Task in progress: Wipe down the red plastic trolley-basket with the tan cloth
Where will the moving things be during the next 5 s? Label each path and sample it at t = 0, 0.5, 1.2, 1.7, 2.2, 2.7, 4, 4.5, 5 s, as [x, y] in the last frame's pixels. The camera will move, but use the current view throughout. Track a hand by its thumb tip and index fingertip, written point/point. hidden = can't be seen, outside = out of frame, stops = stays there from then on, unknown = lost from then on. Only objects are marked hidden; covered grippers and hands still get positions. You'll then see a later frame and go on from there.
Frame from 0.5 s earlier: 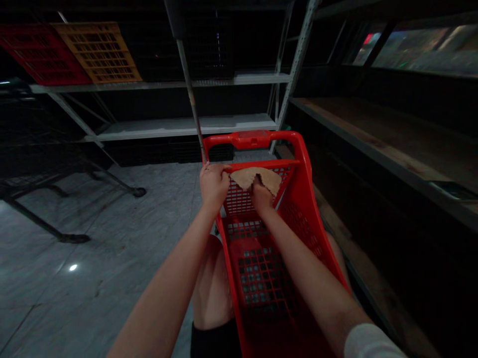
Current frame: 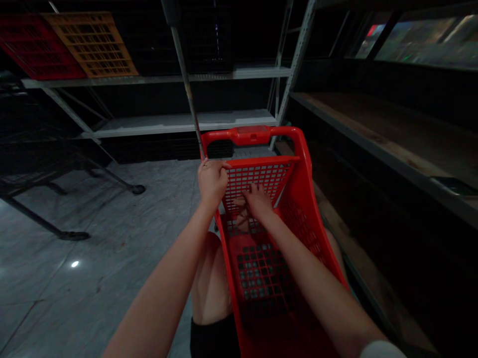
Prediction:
red plastic trolley-basket: [265, 237] [266, 234] [265, 231] [264, 232] [262, 231] [265, 238] [269, 241] [276, 242] [275, 237]
tan cloth: [241, 214] [238, 188] [237, 195] [243, 170] [256, 168] [256, 160] [296, 253] [305, 299] hidden
left hand: [221, 169]/[232, 169] [219, 170]/[231, 168] [219, 169]/[229, 159] [220, 169]/[231, 164] [230, 173]/[237, 162] [227, 171]/[233, 154] [246, 229]/[253, 213] [253, 275]/[261, 257] [253, 275]/[264, 261]
right hand: [247, 199]/[243, 198] [233, 202]/[229, 191] [235, 203]/[228, 199] [238, 178]/[234, 171] [271, 168]/[265, 161] [242, 167]/[232, 151] [295, 238]/[292, 240] [309, 291]/[307, 292] [279, 253]/[276, 238]

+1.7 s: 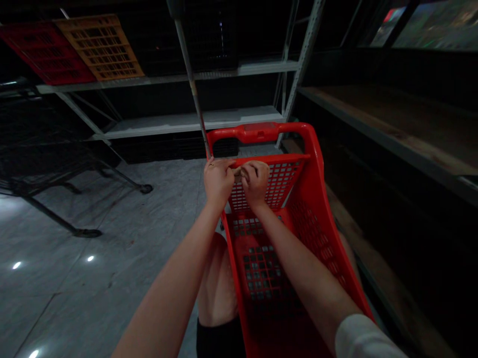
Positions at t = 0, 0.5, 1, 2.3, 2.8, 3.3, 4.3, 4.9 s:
red plastic trolley-basket: [273, 234] [271, 233] [273, 239] [278, 242] [286, 244] [284, 240] [282, 229] [282, 230]
tan cloth: [250, 168] [264, 166] [264, 158] [307, 255] [316, 305] hidden hidden outside
left hand: [226, 167]/[237, 162] [236, 172]/[244, 160] [233, 169]/[240, 152] [254, 230]/[261, 213] [261, 278]/[269, 259] [262, 279]/[273, 264] stops
right hand: [245, 177]/[240, 169] [279, 167]/[273, 159] [249, 165]/[239, 149] [305, 240]/[302, 242] [320, 296]/[318, 297] [288, 255]/[284, 239] unknown

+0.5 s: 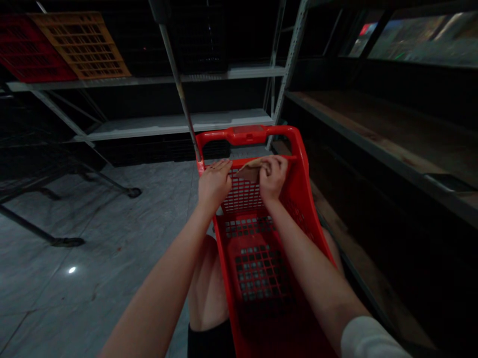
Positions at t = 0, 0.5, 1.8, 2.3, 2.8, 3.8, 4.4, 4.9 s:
red plastic trolley-basket: [260, 234] [262, 240] [267, 243] [274, 245] [272, 240] [269, 230] [270, 230] [273, 237]
tan cloth: [252, 169] [252, 161] [295, 254] [304, 302] hidden hidden outside [311, 345]
left hand: [225, 175]/[233, 163] [222, 172]/[228, 155] [243, 231]/[250, 215] [250, 279]/[258, 260] [251, 280]/[262, 265] [250, 285]/[261, 268] [249, 282]/[261, 267] [254, 283]/[265, 269]
right hand: [267, 169]/[261, 162] [238, 168]/[228, 152] [293, 239]/[290, 242] [308, 293]/[306, 294] [277, 255]/[274, 240] unknown

